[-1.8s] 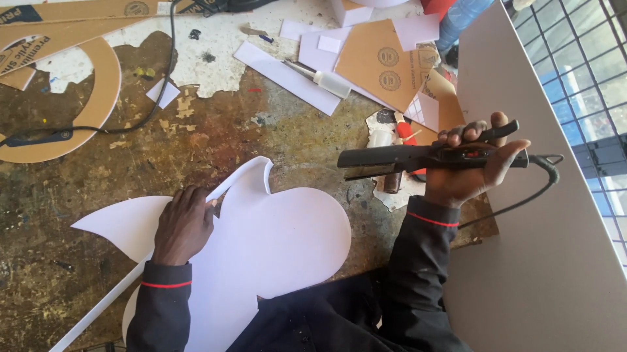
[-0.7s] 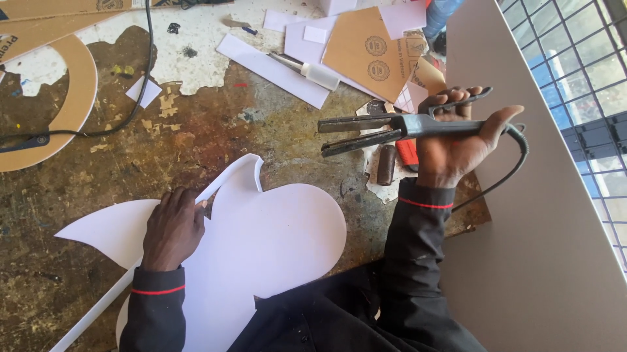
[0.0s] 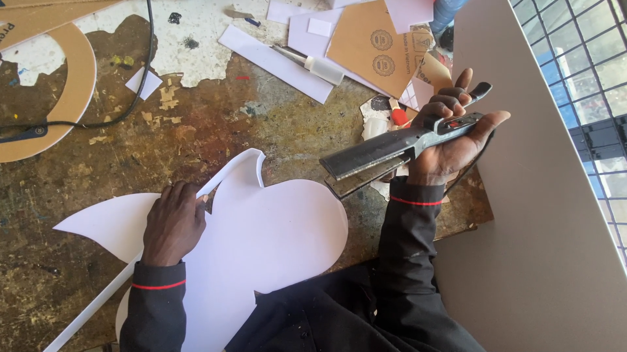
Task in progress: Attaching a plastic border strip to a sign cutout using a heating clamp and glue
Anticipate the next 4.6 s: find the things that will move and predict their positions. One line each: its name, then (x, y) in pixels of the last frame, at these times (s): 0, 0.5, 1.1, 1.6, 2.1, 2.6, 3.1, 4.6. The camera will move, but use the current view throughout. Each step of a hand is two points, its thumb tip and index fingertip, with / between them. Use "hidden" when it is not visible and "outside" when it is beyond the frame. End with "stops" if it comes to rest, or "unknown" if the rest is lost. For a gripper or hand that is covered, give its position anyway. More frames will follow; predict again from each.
black heating clamp: (409, 145) (405, 144) (402, 144) (407, 160) (409, 162) (396, 127) (395, 122) (394, 142)
right hand: (499, 115)/(469, 71) (488, 112)/(452, 73) (481, 114)/(450, 83) (483, 117)/(456, 81) (488, 117)/(451, 79) (473, 107)/(435, 89) (482, 102)/(443, 88) (491, 115)/(456, 88)

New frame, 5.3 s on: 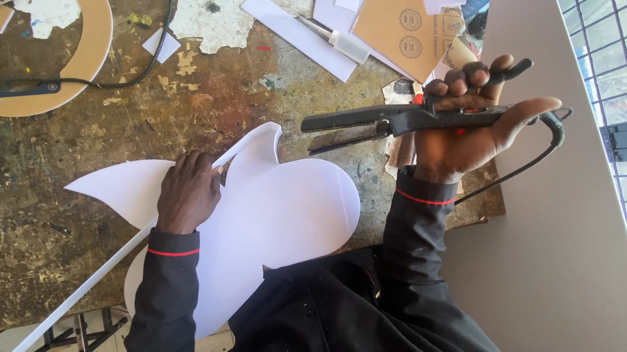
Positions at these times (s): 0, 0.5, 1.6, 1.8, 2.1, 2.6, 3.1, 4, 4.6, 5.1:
black heating clamp: (416, 118) (411, 129) (392, 122) (390, 122) (400, 123) (407, 143) (413, 157) (403, 138) (401, 135) (401, 118)
right hand: (547, 110)/(500, 64) (535, 110)/(486, 74) (502, 81)/(451, 82) (501, 82)/(450, 83) (507, 79)/(454, 64) (510, 89)/(455, 52) (506, 90)/(445, 39) (500, 92)/(448, 60) (500, 93)/(451, 66) (525, 97)/(486, 56)

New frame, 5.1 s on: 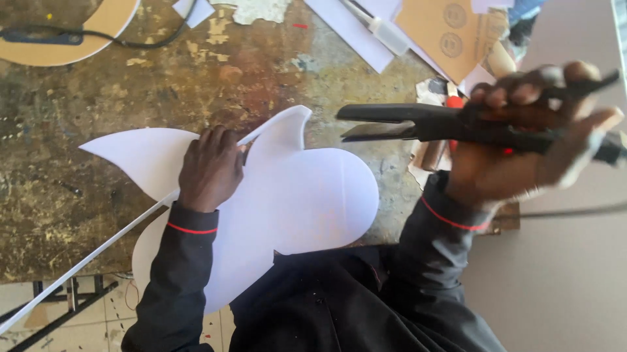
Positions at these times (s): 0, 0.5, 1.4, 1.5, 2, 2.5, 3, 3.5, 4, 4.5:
black heating clamp: (456, 123) (353, 96) (255, 79) (247, 77) (255, 84) (247, 88) (243, 95) (244, 98) (239, 93) (264, 88)
long white plastic border strip: (168, 198) (166, 193) (167, 183) (168, 184) (170, 185) (178, 193) stops
right hand: (605, 120)/(566, 71) (447, 106)/(404, 73) (285, 66)/(282, 54) (270, 64)/(278, 58) (271, 94)/(280, 71) (260, 67)/(280, 65) (240, 50)/(263, 48) (235, 53)/(258, 58) (224, 64)/(244, 61) (226, 61)/(256, 62)

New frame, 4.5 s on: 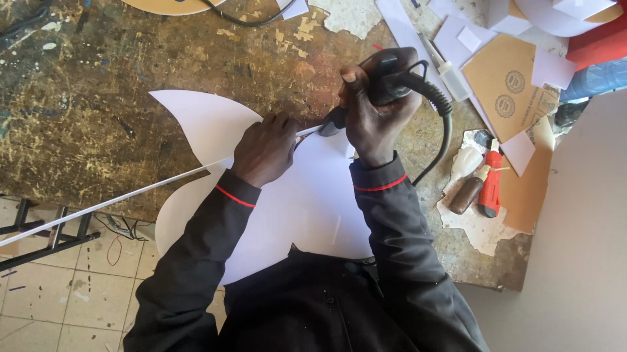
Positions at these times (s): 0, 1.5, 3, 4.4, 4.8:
black heating clamp: (367, 96) (347, 99) (352, 103) (353, 92) (347, 71)
left hand: (285, 140)/(289, 135) (291, 139)/(289, 138) (292, 139)/(291, 135) (281, 140)/(295, 133) (281, 134)/(298, 125)
right hand: (346, 64)/(368, 72) (341, 71)/(367, 77) (393, 114)/(361, 66) (417, 109)/(375, 77) (397, 80)/(382, 80)

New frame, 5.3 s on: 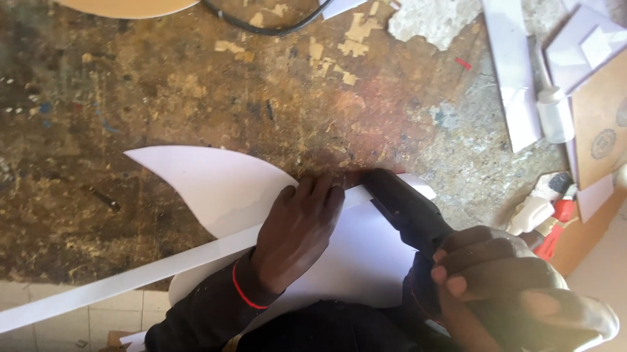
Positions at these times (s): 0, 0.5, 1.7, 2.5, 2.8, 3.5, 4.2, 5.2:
black heating clamp: (436, 240) (463, 226) (416, 236) (426, 316) (442, 285) (461, 310) (473, 317) (473, 308)
left hand: (312, 207)/(328, 208) (318, 201)/(331, 203) (317, 198)/(330, 199) (317, 202)/(335, 198) (325, 203)/(334, 196) (314, 202)/(321, 193) (333, 210)/(332, 202) (257, 221)/(259, 214)
right hand: (531, 322)/(549, 301) (486, 228)/(602, 254) (401, 266)/(553, 298) outside/(552, 334) (464, 257)/(508, 238) (451, 281)/(498, 273) (442, 290)/(481, 283) (443, 283)/(481, 278)

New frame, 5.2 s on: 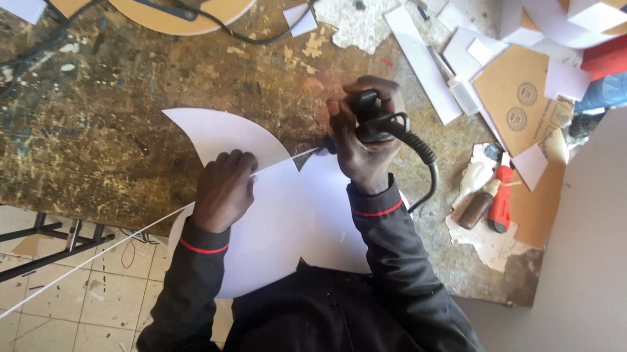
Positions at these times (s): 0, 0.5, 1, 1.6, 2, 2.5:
left hand: (249, 179)/(250, 172) (299, 165)/(280, 160) (283, 165)/(275, 160) (226, 164)/(231, 158) (296, 168)/(293, 152) (303, 157)/(298, 153)

